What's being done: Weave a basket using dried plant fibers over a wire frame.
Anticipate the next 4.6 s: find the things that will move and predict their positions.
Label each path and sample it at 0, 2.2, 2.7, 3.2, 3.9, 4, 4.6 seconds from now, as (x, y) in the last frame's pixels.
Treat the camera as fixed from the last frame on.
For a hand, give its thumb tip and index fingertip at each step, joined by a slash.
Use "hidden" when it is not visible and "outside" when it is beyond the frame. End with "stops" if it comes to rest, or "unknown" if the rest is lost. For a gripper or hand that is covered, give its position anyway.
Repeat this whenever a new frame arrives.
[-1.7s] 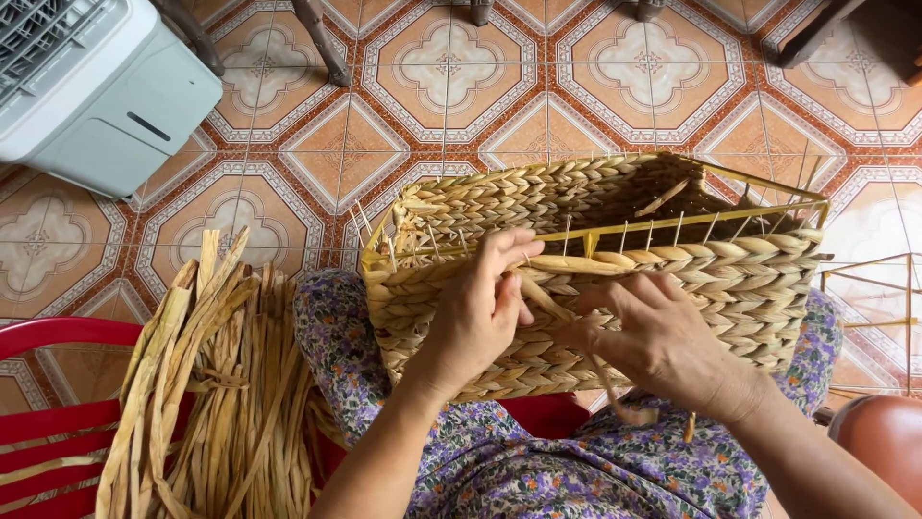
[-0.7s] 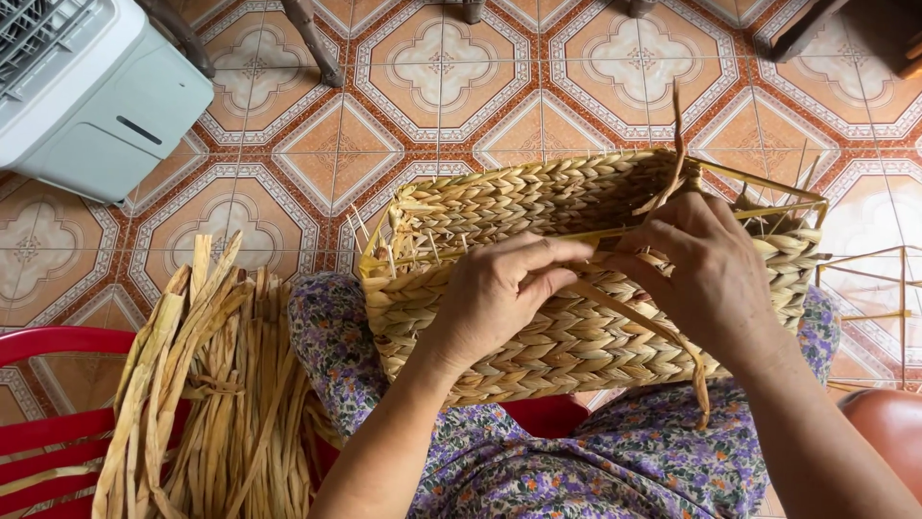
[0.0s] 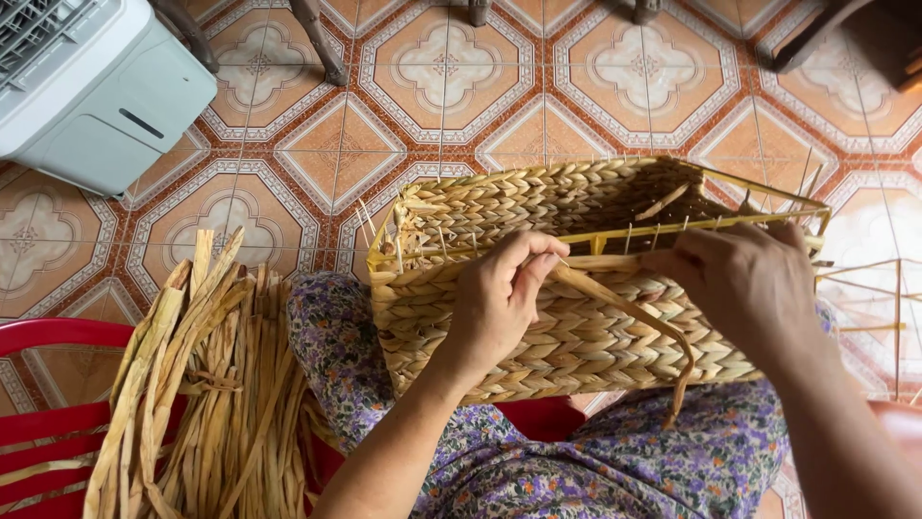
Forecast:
woven basket on wire frame: (591, 281) (585, 292) (585, 292) (581, 300) stops
dried fiber strand with curled tip: (641, 314) (608, 324) (608, 324) (641, 337) (626, 360) (660, 427) (646, 314)
short dried fiber strand: (619, 264) hidden (700, 286) (700, 286) (658, 287) (651, 287) (618, 288)
long dried fiber strand: hidden outside (406, 417) (527, 387) (746, 333) (732, 341) (674, 323)
left hand: (550, 258)/(557, 253) (12, 351)/(16, 341) (539, 417)/(532, 385) (563, 283)/(557, 263) (543, 310)/(547, 304) (548, 309)/(551, 303) (572, 297)/(568, 264)

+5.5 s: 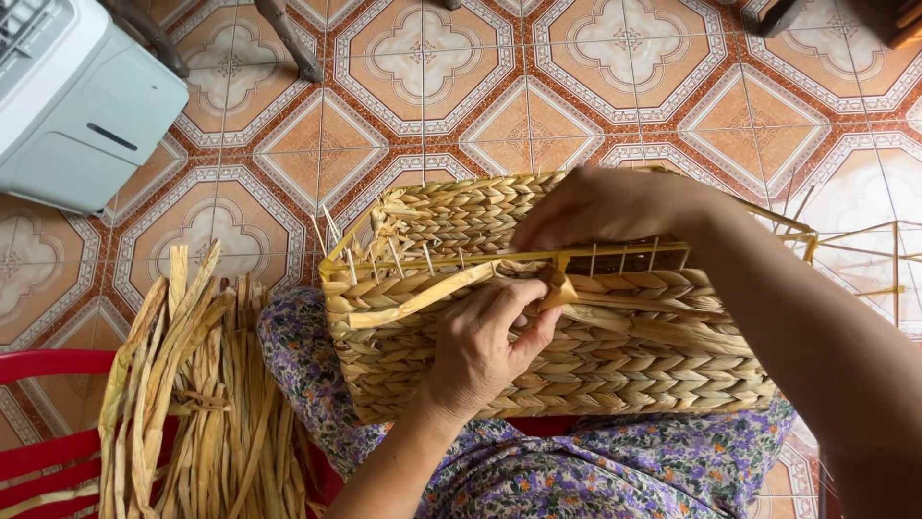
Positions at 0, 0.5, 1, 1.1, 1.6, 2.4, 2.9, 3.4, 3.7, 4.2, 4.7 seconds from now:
woven basket on wire frame: (559, 296) (557, 296) (555, 297) (551, 295) (549, 293) (537, 292) (536, 294) (542, 291) (548, 294) stops
dried fiber strand with curled tip: (648, 329) (639, 320) (642, 326) (654, 331) (654, 331) (654, 331) (654, 331) (654, 331) (603, 312) (569, 293) (622, 340)
short dried fiber strand: (425, 298) (532, 269) (535, 272) hidden hidden hidden (617, 199) (545, 225) (362, 259) (720, 389) (749, 356)
long dried fiber strand: (677, 327) (695, 321) (730, 331) (750, 340) (750, 340) (750, 340) (750, 340) (750, 340) (750, 340) (588, 312) (688, 406)
left hand: (557, 309)/(542, 291) (542, 276)/(522, 266) (534, 272)/(515, 250) (525, 275)/(504, 257) (607, 284)/(587, 261) (608, 280)/(596, 275) (593, 265)/(584, 260) (487, 251)/(494, 244) (522, 276)/(540, 244) (645, 367)/(663, 358) (518, 277)/(527, 252)
right hand: (539, 227)/(517, 224) (582, 238)/(591, 234) (600, 245)/(577, 241) (602, 244)/(584, 241) (594, 219)/(616, 248) (563, 228)/(574, 245) (608, 166)/(609, 164) (671, 268)/(669, 250) (619, 334)/(609, 307) (595, 336)/(601, 272) (685, 325)/(657, 315)

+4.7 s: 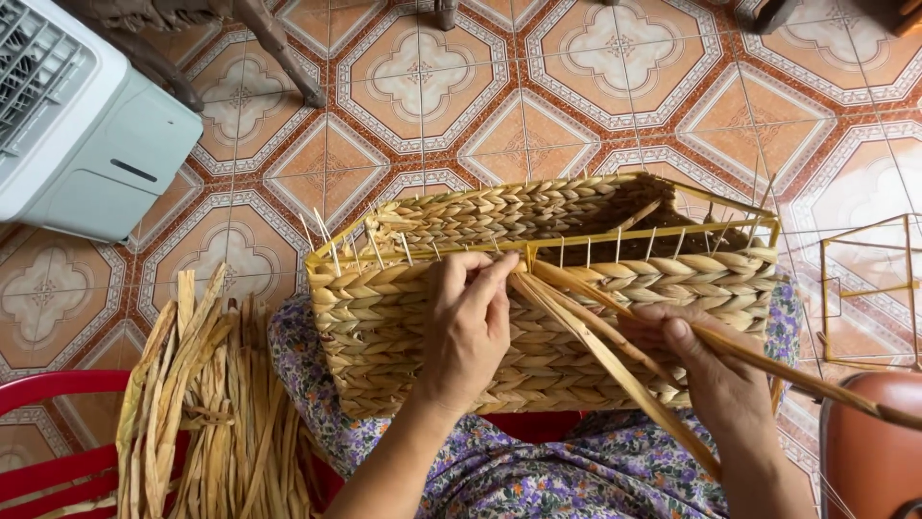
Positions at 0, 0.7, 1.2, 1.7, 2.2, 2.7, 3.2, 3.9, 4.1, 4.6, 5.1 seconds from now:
dried fiber strand with curled tip: (612, 339) (596, 159) (584, 139) hidden hidden hidden hidden hidden hidden hidden hidden
short dried fiber strand: (735, 350) (606, 289) (605, 378) (594, 368) (599, 361) hidden hidden hidden hidden hidden hidden
long dried fiber strand: (627, 382) (732, 215) (743, 307) (812, 243) (741, 291) (707, 335) (682, 398) (715, 403) (847, 356) (833, 330) (886, 223)
left hand: (506, 280)/(512, 255) (546, 254)/(535, 246) (543, 244)/(542, 242) (557, 267)/(574, 250) (553, 240)/(549, 227) (567, 244)/(567, 242) (580, 249)/(583, 248) (569, 245)/(572, 219) (588, 263)/(602, 242) (593, 244)/(586, 236) (598, 237)/(603, 234)
right hand: (673, 322)/(647, 314) (610, 356)/(601, 323) (564, 309)/(547, 283) (640, 280)/(646, 248) (642, 312)/(567, 300) (623, 250)/(600, 216) (642, 267)/(640, 225) (621, 345)/(593, 294) (651, 322)/(636, 291) (641, 262)/(620, 220) (674, 273)/(676, 221)

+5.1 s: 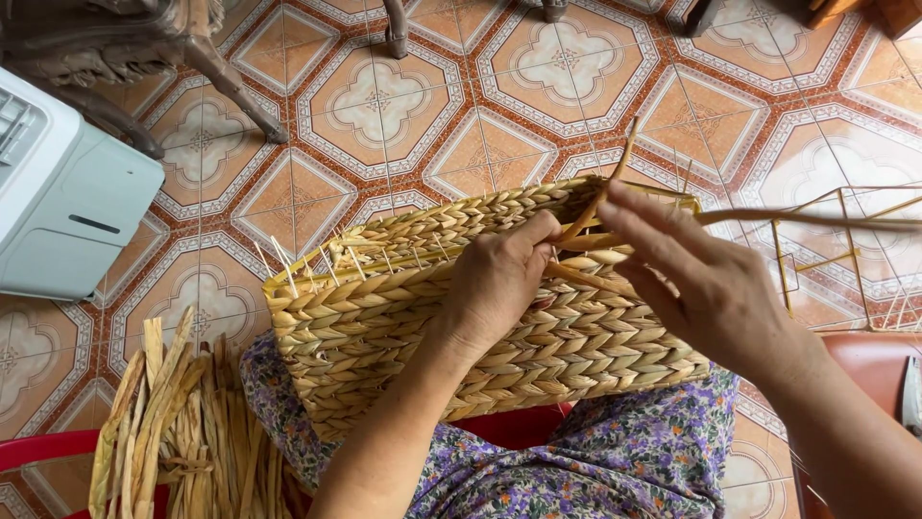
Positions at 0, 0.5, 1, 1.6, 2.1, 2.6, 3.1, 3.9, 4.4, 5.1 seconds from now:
woven basket on wire frame: (487, 307) (480, 306) (477, 306) (475, 308) (473, 311) (473, 313) (477, 313) (458, 318) (485, 310) (471, 320)
long dried fiber strand: (764, 215) (770, 192) (712, 251) (824, 341) (662, 359) (677, 349) (804, 316) (780, 248) (714, 388) (791, 300)
left hand: (550, 243)/(555, 240) (551, 257)/(560, 246) (562, 258)/(553, 233) (556, 240)/(553, 246) (566, 244)/(568, 239) (556, 248)/(549, 226) (590, 259)/(599, 238) (574, 240)/(566, 242) (565, 248)/(567, 241) (601, 253)/(600, 242)
right hand: (618, 273)/(608, 224) (598, 282)/(599, 259) (651, 281)/(654, 239) (605, 263)/(596, 243) (607, 257)/(607, 217) (643, 272)/(661, 251) (625, 269)/(620, 249) (618, 264)/(601, 256) (592, 273)/(579, 245) (610, 271)/(612, 224)

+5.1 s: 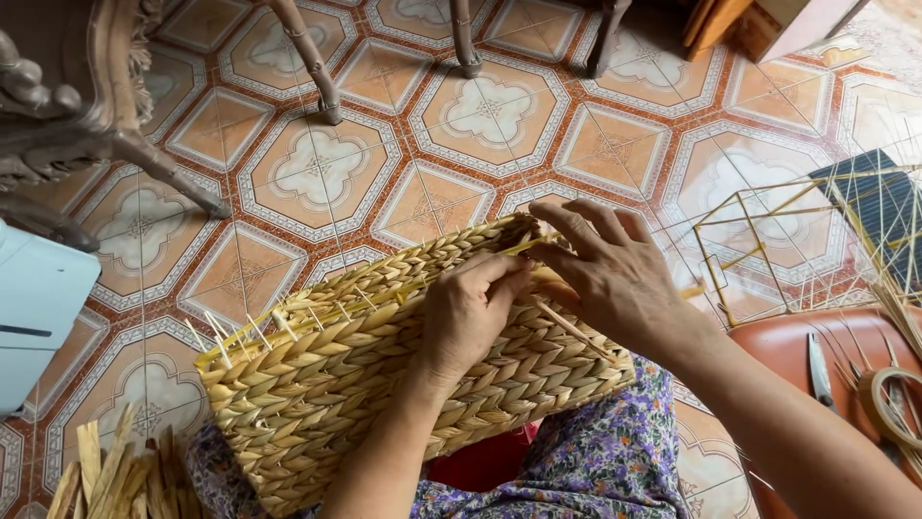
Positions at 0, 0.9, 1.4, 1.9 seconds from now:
long dried fiber strand: (691, 291) (572, 265) (566, 281) (559, 290)
left hand: (526, 275)/(524, 265) (512, 264)/(509, 261) (526, 262)/(522, 260) (520, 254)/(519, 254)
right hand: (535, 291)/(529, 247) (565, 329)/(534, 311) (569, 252)/(553, 237) (544, 270)/(543, 263)

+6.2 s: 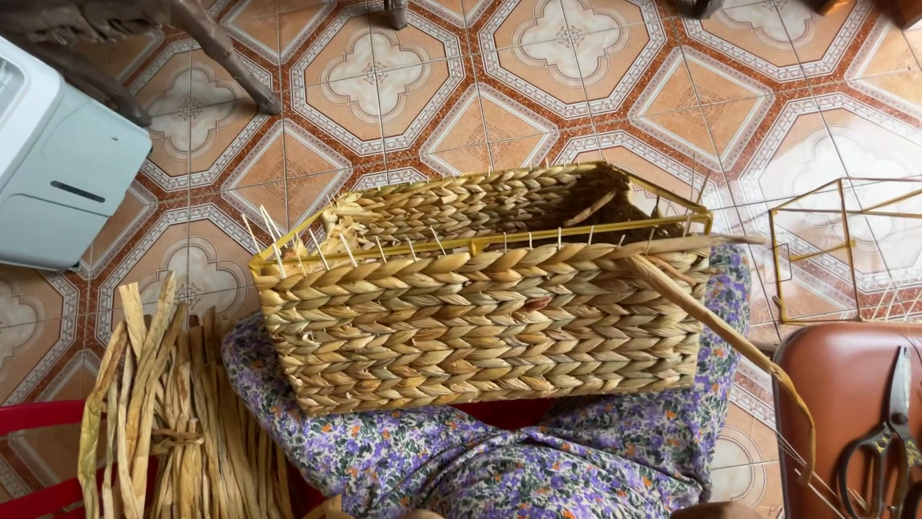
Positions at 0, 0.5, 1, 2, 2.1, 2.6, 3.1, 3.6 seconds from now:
woven basket on wire frame: (483, 291) (483, 291) (471, 296) (470, 291) (467, 290) (474, 291) (462, 296) (467, 298)
long dried fiber strand: (728, 334) (728, 334) (757, 351) (731, 376) (714, 374) (643, 280) hidden hidden
pale dried fiber strand: hidden (637, 324) (698, 290) (796, 236) (790, 229) (727, 258) (651, 242) (740, 266)
left hand: (555, 503)/(552, 480) (548, 388)/(553, 353) (622, 264)/(616, 242) (611, 277)/(613, 265) (608, 265)/(610, 253) (614, 249)/(623, 234) (621, 248)/(613, 246) (616, 253)/(612, 245)

